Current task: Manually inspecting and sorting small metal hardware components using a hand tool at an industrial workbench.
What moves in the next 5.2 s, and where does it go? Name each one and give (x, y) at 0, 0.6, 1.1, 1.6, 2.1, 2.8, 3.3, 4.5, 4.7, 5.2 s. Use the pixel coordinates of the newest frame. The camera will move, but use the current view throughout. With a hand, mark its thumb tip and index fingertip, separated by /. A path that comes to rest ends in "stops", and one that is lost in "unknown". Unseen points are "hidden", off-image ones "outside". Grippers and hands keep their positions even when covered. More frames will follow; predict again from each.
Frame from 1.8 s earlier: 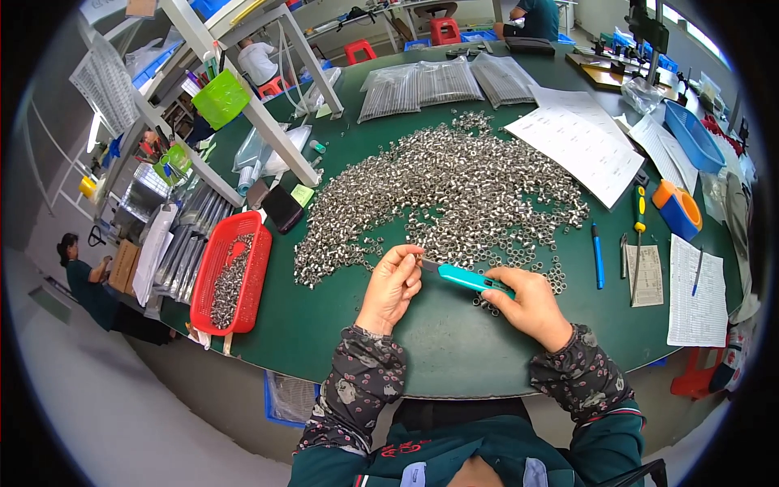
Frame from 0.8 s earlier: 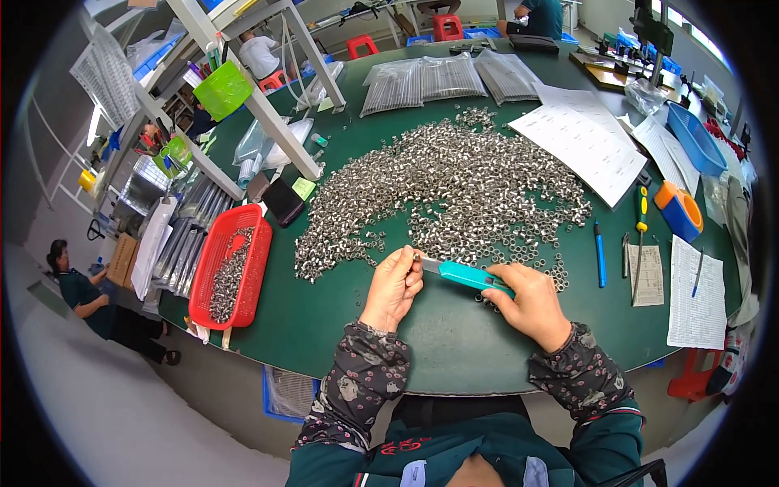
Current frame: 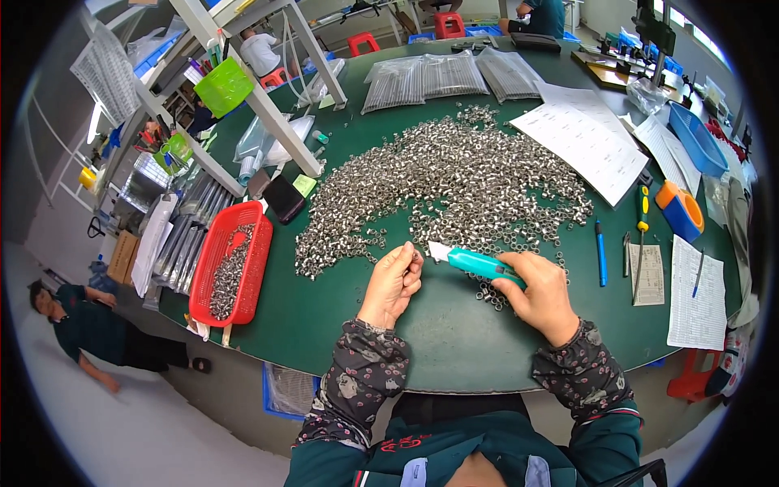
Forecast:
teal utility knife: (476, 263) (470, 274) (469, 269) (471, 268) (469, 272) (473, 268) (467, 275) (467, 274) (468, 273) (488, 244)
left hand: (407, 244)/(416, 260) (411, 247)/(421, 249) (407, 247)/(416, 243) (404, 246)/(414, 243) (406, 247)/(415, 247) (408, 247)/(417, 242) (410, 249)/(419, 247) (408, 245)/(420, 259) (406, 245)/(418, 264) (418, 248)/(417, 248)
right hand: (497, 283)/(504, 262) (487, 293)/(489, 277) (489, 290)/(496, 267) (490, 288)/(497, 266) (487, 290)/(494, 270) (490, 286)/(496, 267) (485, 291)/(486, 276) (488, 292)/(493, 271) (490, 291)/(496, 269) (505, 268)/(515, 248)

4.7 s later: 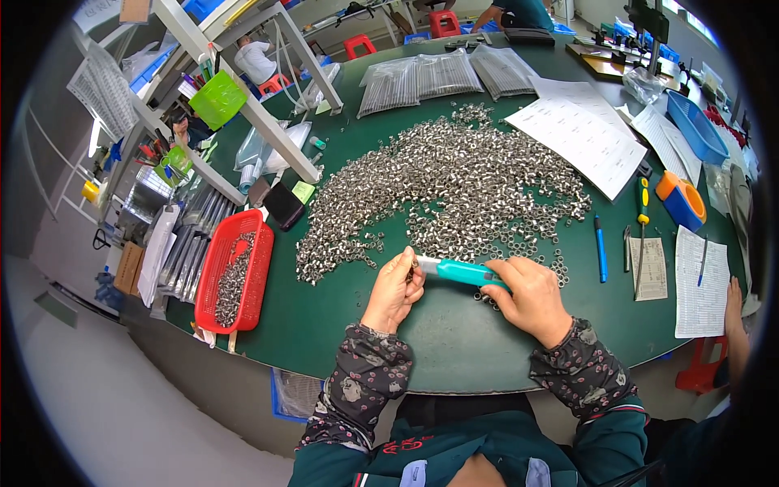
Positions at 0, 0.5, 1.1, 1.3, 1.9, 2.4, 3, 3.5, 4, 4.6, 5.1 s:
teal utility knife: (466, 273) (484, 244) (480, 253) (481, 256) (475, 255) (464, 270) (463, 271) (463, 270) (471, 246) (462, 264) (461, 270)
handful of small metal rings: (411, 264) (413, 252) (421, 251) (415, 247) (409, 257) (413, 250) (413, 258) (410, 259) (409, 251) stops
left hand: (404, 247)/(417, 265) (416, 249)/(416, 250) (424, 254)/(415, 252) (409, 246)/(406, 243) (408, 252)/(408, 252) (404, 245)/(413, 246) (407, 246)/(413, 257) (405, 243)/(414, 261) (401, 244)/(413, 250) (399, 246)/(403, 239) (402, 247)/(408, 243)
right hand: (489, 290)/(493, 269) (502, 267)/(511, 246) (501, 272)/(506, 253) (499, 275)/(504, 255) (496, 274)/(501, 254) (483, 289)/(486, 268) (485, 288)/(488, 268) (486, 288)/(490, 267) (496, 278)/(496, 246) (489, 286)/(485, 260) (489, 285)/(484, 269)

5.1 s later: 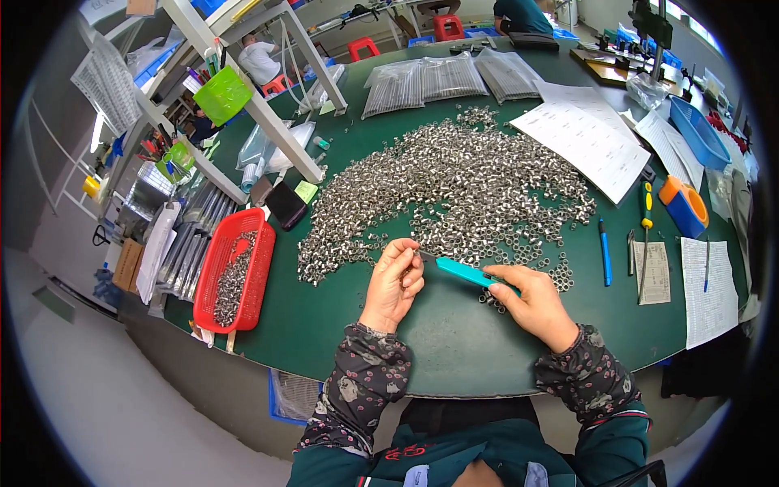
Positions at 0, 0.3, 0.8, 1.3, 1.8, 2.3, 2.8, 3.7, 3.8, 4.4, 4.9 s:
teal utility knife: (466, 273) (465, 276) (465, 275) (466, 272) (467, 272) (468, 272) (467, 275) (472, 274) (471, 273) (478, 255) (473, 267)
left hand: (407, 249)/(413, 245) (409, 250)/(414, 247) (407, 250)/(416, 251) (408, 249)/(419, 252) (410, 248)/(418, 258) (411, 247)/(418, 261) (397, 241)/(413, 260) (403, 249)/(413, 250) (402, 247)/(415, 253) (401, 246)/(414, 261) (406, 249)/(415, 239)
right hand: (494, 289)/(490, 272) (491, 291)/(486, 277) (490, 291)/(487, 274) (495, 289)/(493, 267) (497, 288)/(495, 267) (498, 289)/(496, 265) (499, 291)/(501, 265) (496, 293)/(498, 271) (495, 294)/(497, 272) (505, 279)/(509, 257) (499, 287)/(502, 265)

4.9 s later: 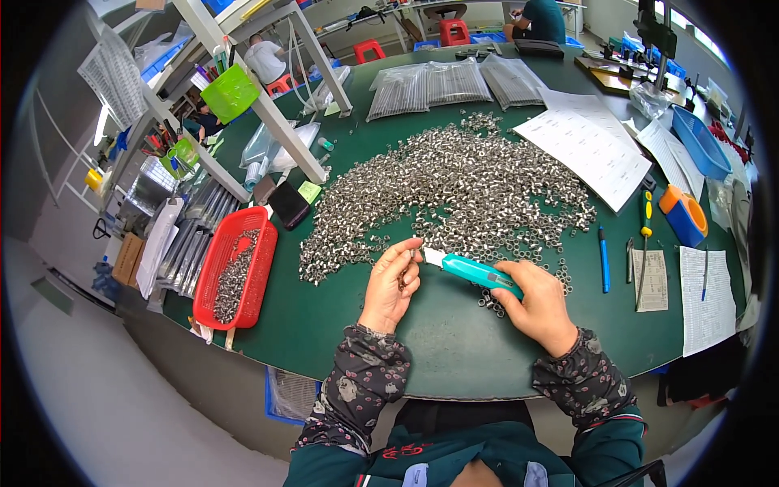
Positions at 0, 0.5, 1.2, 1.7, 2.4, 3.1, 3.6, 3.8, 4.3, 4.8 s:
teal utility knife: (473, 272) (469, 278) (474, 271) (470, 278) (479, 259) (472, 275) (492, 245) (483, 253) (480, 258) (470, 275)
handful of small metal rings: (413, 256) (417, 257) (416, 252) (417, 254) (417, 255) (420, 254) (404, 274) (412, 267) (424, 262) (419, 253)
left hand: (407, 252)/(416, 242) (409, 253)/(416, 251) (406, 252)/(414, 246) (408, 253)/(414, 251) (406, 251)/(415, 253) (414, 256)/(417, 248) (402, 251)/(407, 252) (429, 262)/(427, 261) (428, 261)/(427, 263) (413, 253)/(419, 249)
right hand: (498, 291)/(502, 269) (492, 297)/(492, 278) (497, 291)/(500, 272) (492, 297)/(492, 279) (504, 283)/(509, 261) (494, 294)/(496, 275) (512, 273)/(518, 252) (506, 280)/(512, 257) (503, 283)/(508, 260) (493, 294)/(493, 276)

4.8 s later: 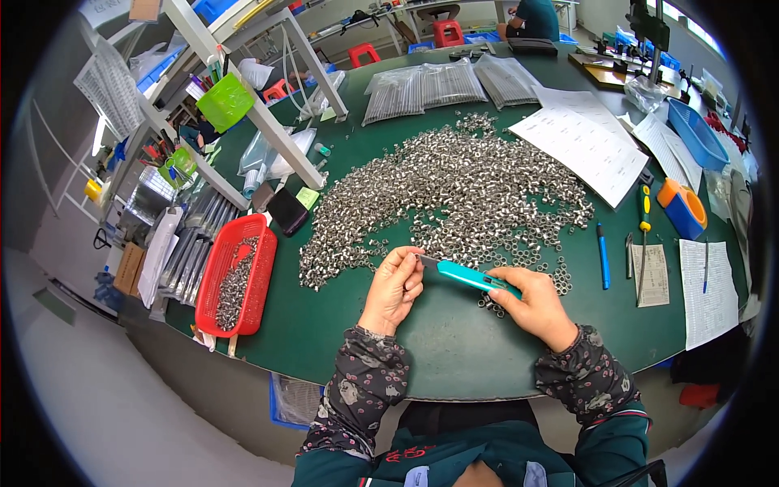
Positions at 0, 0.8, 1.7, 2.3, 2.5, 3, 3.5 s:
left hand: (411, 256)/(417, 252) (409, 256)/(416, 259) (408, 254)/(415, 262) (404, 250)/(415, 265) (405, 250)/(416, 267) (401, 250)/(414, 265) (409, 258)/(415, 260)

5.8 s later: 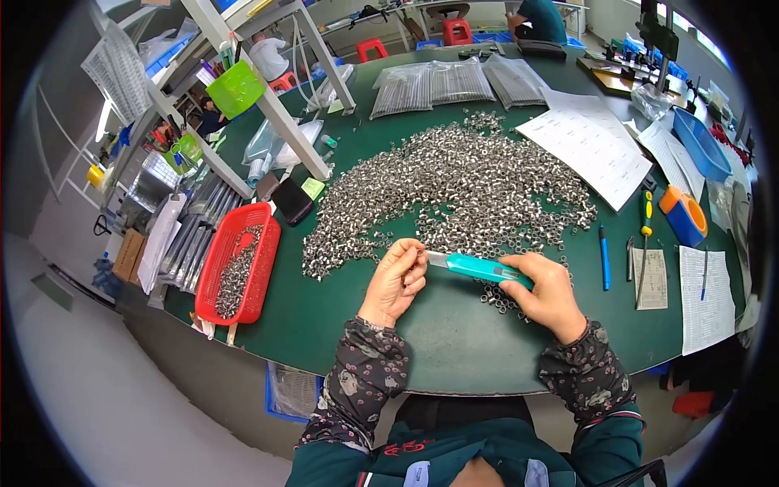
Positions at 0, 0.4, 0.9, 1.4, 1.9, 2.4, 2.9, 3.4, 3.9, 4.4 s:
teal utility knife: (480, 268) (476, 270) (473, 275) (475, 272) (476, 266) (470, 285) (480, 276) (475, 275) stops
handful of small metal rings: (422, 252) (421, 249) (423, 253) (423, 256) (420, 255) (397, 251) (406, 245) (423, 250) stops
left hand: (411, 249)/(418, 248) (414, 251)/(418, 245) (415, 252)/(417, 248) (414, 251)/(418, 250) (411, 250)/(419, 250) (392, 242)/(401, 240) (398, 242)/(409, 238) (417, 249)/(420, 245) stops
right hand: (505, 285)/(507, 264) (498, 289)/(498, 270) (496, 292)/(494, 277) (498, 288)/(497, 271) (505, 282)/(504, 261) (504, 299)/(502, 277) (499, 294)/(504, 274) (495, 292)/(498, 281) (493, 293)/(502, 276) (492, 296)/(495, 285)

